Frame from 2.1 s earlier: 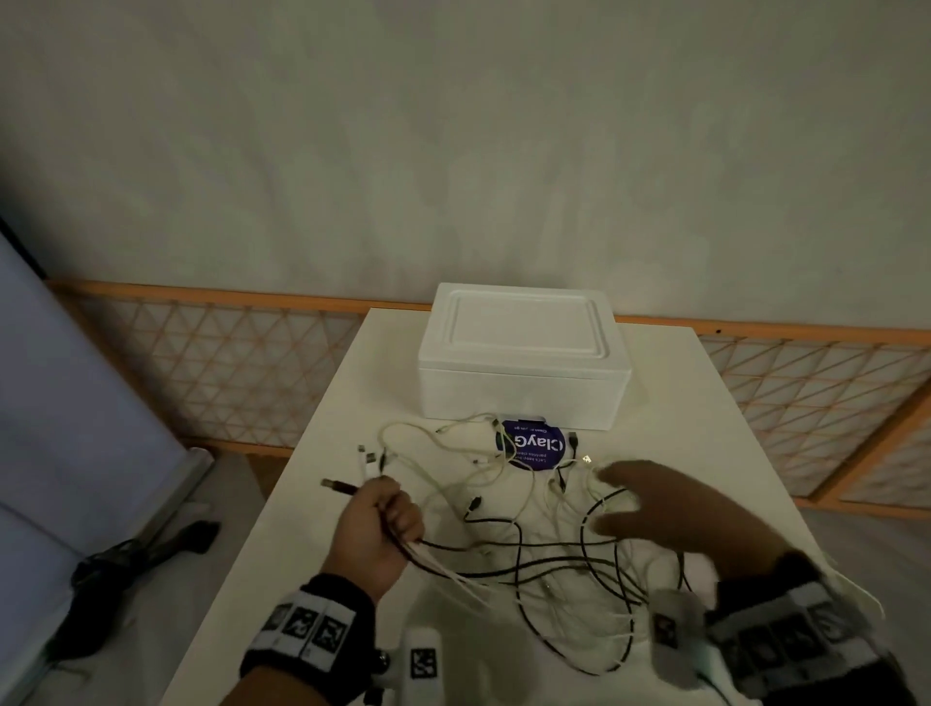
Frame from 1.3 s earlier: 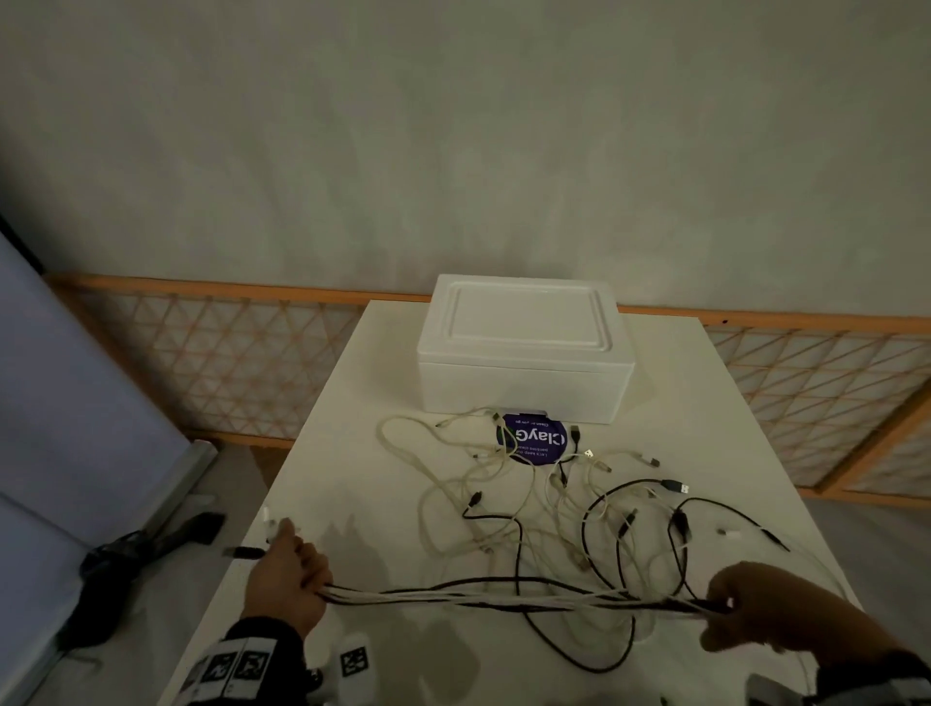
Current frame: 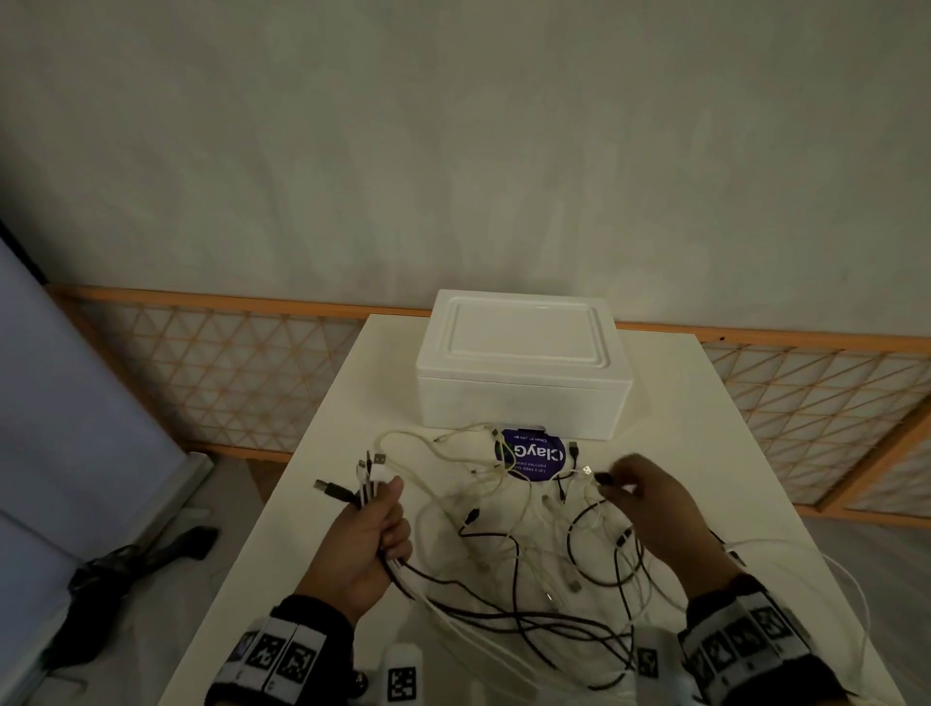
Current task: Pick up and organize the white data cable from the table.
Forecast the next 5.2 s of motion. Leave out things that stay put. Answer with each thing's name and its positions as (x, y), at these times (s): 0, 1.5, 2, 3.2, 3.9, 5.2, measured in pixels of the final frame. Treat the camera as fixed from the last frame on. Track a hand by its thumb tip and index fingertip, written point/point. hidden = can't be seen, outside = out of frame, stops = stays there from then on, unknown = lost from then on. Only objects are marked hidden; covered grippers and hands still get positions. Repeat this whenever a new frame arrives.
bundle of black and white cables: (436, 594) (416, 567) (413, 564) (444, 541) (454, 627) (404, 614)
black data cable: (577, 521) (478, 510) (461, 512) hidden (615, 558) (547, 507)
left hand: (401, 483)/(378, 509) (366, 454)/(355, 487) (376, 468)/(363, 489) (422, 449)/(416, 497) (268, 535)/(260, 584) (282, 475)/(264, 503)
right hand: (602, 489)/(612, 487) (501, 506)/(495, 494) (529, 472)/(526, 468) (420, 588)/(425, 535) (636, 629)/(645, 627) (677, 453)/(656, 444)

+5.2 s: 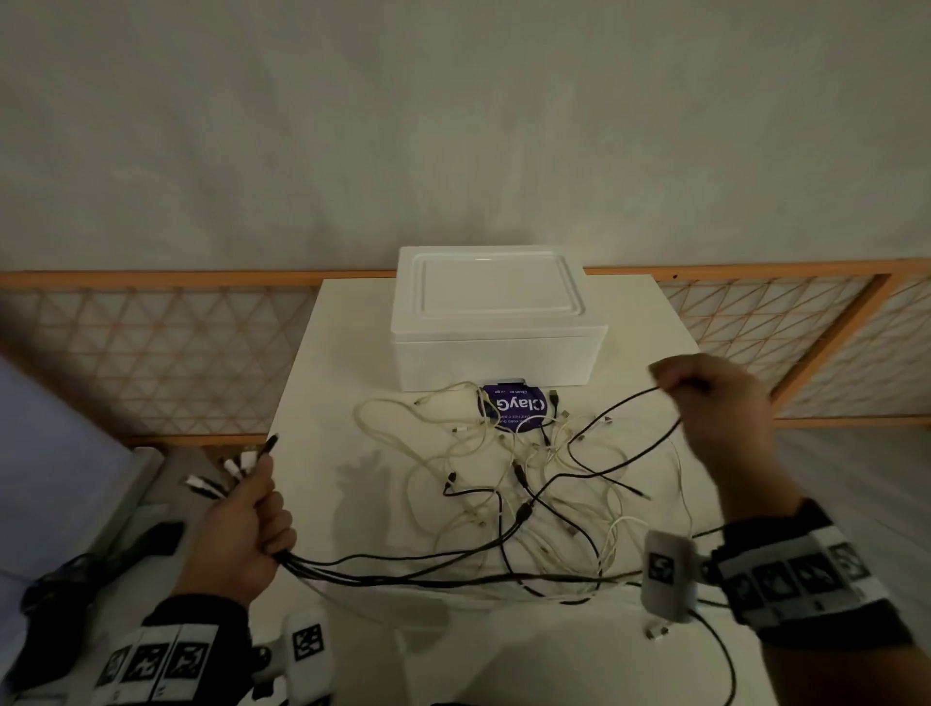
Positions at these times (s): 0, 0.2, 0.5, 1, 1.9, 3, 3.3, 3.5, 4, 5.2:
bundle of black and white cables: (422, 578) (416, 586) (411, 596) (390, 527) (428, 629) (444, 546) (400, 508) (347, 503) (375, 512) (360, 572)
black data cable: (618, 466) (649, 460) hidden hidden hidden hidden hidden hidden hidden hidden
short black data cable: (524, 585) (524, 585) (524, 585) (523, 579) (521, 572) (483, 543) (418, 446) (388, 441) (385, 458) (459, 463)
left hand: (270, 462)/(257, 494) (243, 492)/(228, 531) (241, 507)/(227, 546) (267, 416)/(260, 473) (340, 503)/(349, 535) (419, 449)/(431, 442) (300, 417)/(321, 425) (180, 437)/(213, 441) (246, 426)/(277, 432) (259, 470)/(243, 494)
right hand: (670, 390)/(656, 385) (784, 378)/(754, 365) (718, 459)/(717, 448) (447, 543)/(457, 541) (564, 514)/(564, 503) (453, 446)/(437, 442) (456, 482)/(441, 444) (564, 437)/(567, 435) (439, 511)/(422, 497) (501, 425)/(494, 429)

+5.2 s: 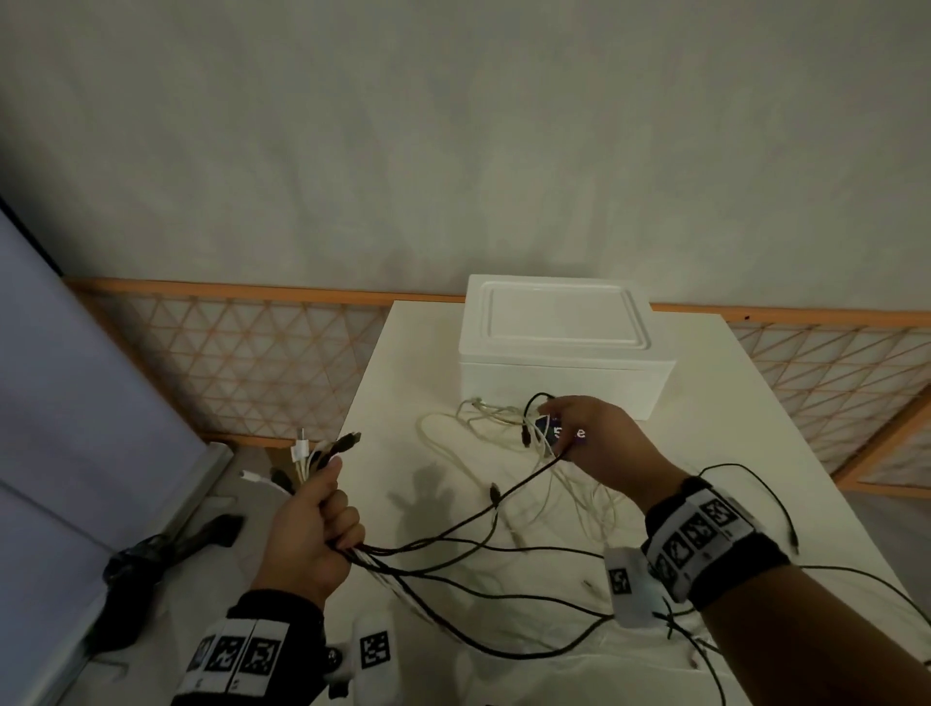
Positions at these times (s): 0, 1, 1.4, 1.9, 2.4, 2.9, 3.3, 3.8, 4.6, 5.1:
bundle of black and white cables: (422, 575) (503, 584) (483, 565) (468, 548) (463, 561) (480, 653) (486, 622) (479, 570) (448, 579) (480, 586)
short black data cable: (524, 480) (541, 517) (560, 485) hidden hidden hidden hidden hidden hidden hidden
thin white data cable: hidden hidden hidden hidden (594, 593) (594, 593) (557, 549) (501, 512) (507, 519) (474, 549)
left hand: (340, 467)/(327, 486) (509, 479)/(492, 494) (441, 478)/(421, 487) (421, 435)/(428, 483) (300, 476)/(306, 515) (408, 517)/(408, 542) (432, 489)/(440, 515) (464, 469)/(476, 470) (342, 463)/(349, 480) (435, 448)/(427, 475)
right hand: (564, 450)/(557, 453) (515, 473)/(519, 486) (612, 430)/(596, 431) (479, 611)/(474, 581) (592, 555)/(595, 544) (599, 613)/(606, 594) (549, 535)/(552, 541) (462, 465)/(486, 473) (574, 506)/(595, 518) (527, 523)/(526, 491)

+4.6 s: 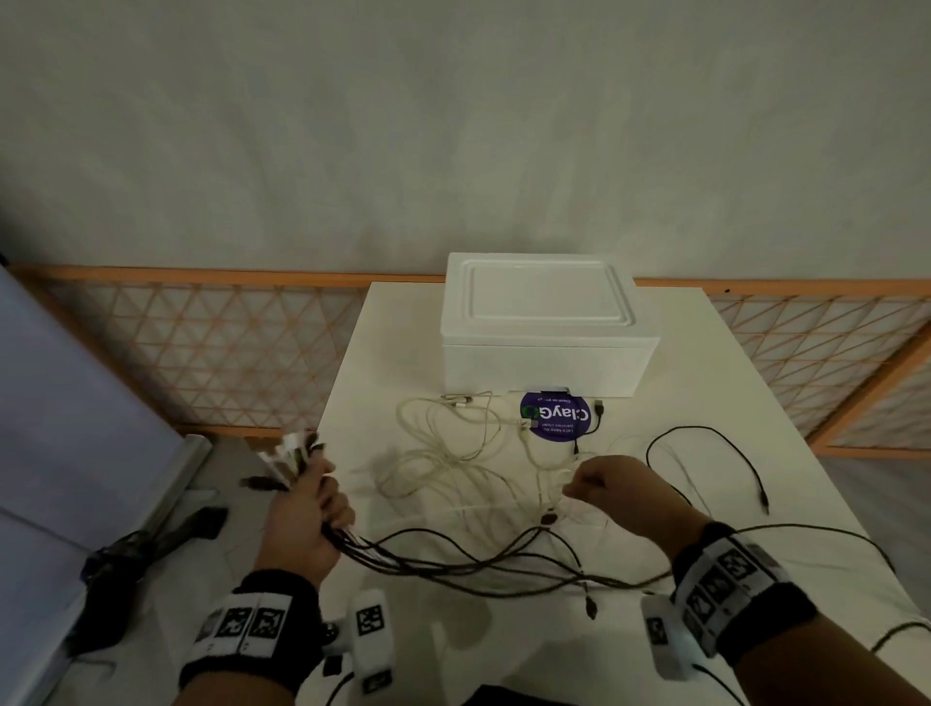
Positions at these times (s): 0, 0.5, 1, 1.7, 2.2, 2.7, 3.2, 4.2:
bundle of black and white cables: (436, 568) (469, 576) (438, 556) (468, 578) (484, 537) (474, 552) (466, 554) (428, 539)
thin white data cable: (495, 505) (462, 539) hidden hidden hidden hidden hidden hidden
white data cable: hidden hidden (561, 516) (521, 511) (486, 480) (481, 508) (458, 504) (500, 480)
left hand: (321, 455)/(329, 473) (418, 437)/(410, 465) (314, 459)/(325, 499) (442, 456)/(465, 458) (465, 431)/(486, 437) (418, 431)/(434, 455) (422, 446)/(442, 429) (295, 448)/(305, 465)
right hand: (562, 488)/(584, 499) (515, 508)/(513, 475) (535, 599)/(562, 607) (524, 483)/(533, 490) (470, 429)/(480, 418) (470, 505)/(486, 510) (473, 485)/(473, 490) (568, 473)/(584, 483)

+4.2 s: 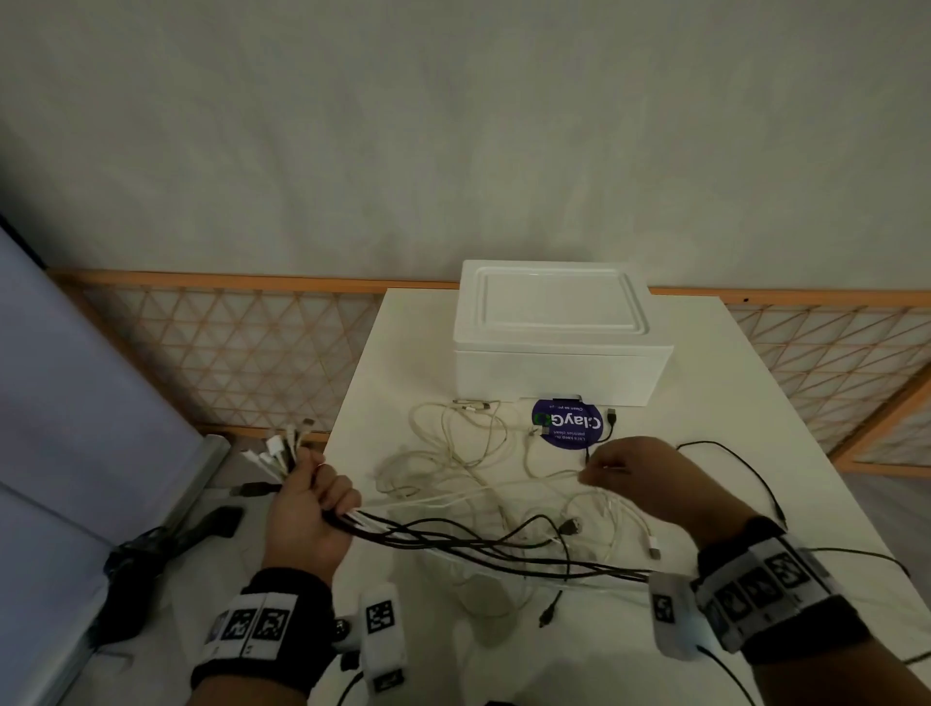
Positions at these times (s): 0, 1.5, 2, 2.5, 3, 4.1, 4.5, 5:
bundle of black and white cables: (436, 542) (476, 618) (463, 571) (481, 539) (485, 544) (498, 533) (515, 530) (509, 515)
off-white data cable: (473, 480) (473, 480) (504, 454) (492, 442) (520, 494) (507, 485) (566, 470) (582, 457)
left hand: (310, 448)/(319, 465) (399, 488)/(394, 520) (411, 462)/(422, 481) (430, 431)/(445, 415) (412, 440)/(431, 432) (467, 447)/(482, 440) (456, 445)/(465, 441) (453, 427)/(461, 423)
right hand: (578, 480)/(593, 491) (527, 597)/(520, 555) (506, 436)/(496, 432) (511, 444)/(491, 432) (575, 529)/(563, 520) (531, 497)/(512, 489) (665, 522)/(652, 540) (706, 525)/(693, 533)

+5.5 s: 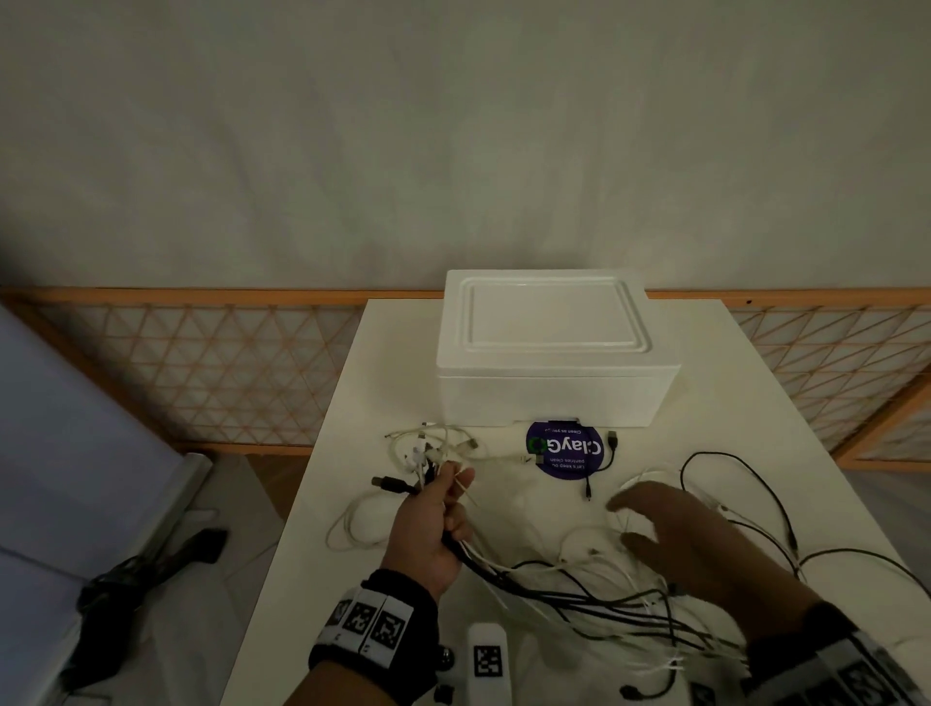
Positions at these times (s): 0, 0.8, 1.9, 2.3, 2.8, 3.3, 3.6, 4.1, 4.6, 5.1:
bundle of black and white cables: (509, 585) (470, 615) (459, 659) (462, 682) (472, 668) (461, 677) (428, 618) (415, 606) (403, 624) (415, 660)
white USB cable: hidden hidden (594, 585) (565, 559) (577, 472) (439, 530) (454, 547) (589, 530) (659, 547) (459, 607)
left hand: (451, 470)/(461, 469) (366, 491)/(376, 523) (293, 541)/(288, 602) (347, 542)/(328, 600) (366, 510)/(374, 556) (431, 529)/(456, 515) (308, 513)/(326, 523) (242, 523)/(264, 525) (239, 524)/(266, 529) (276, 523)/(296, 542)
right hand: (613, 535)/(591, 500) (548, 548)/(588, 573) outside/(634, 667) (591, 578)/(580, 547) (580, 501)/(571, 505) (452, 542)/(428, 519) (514, 558)/(537, 562) (668, 515)/(677, 536) (746, 471)/(732, 497) (595, 544)/(648, 556)

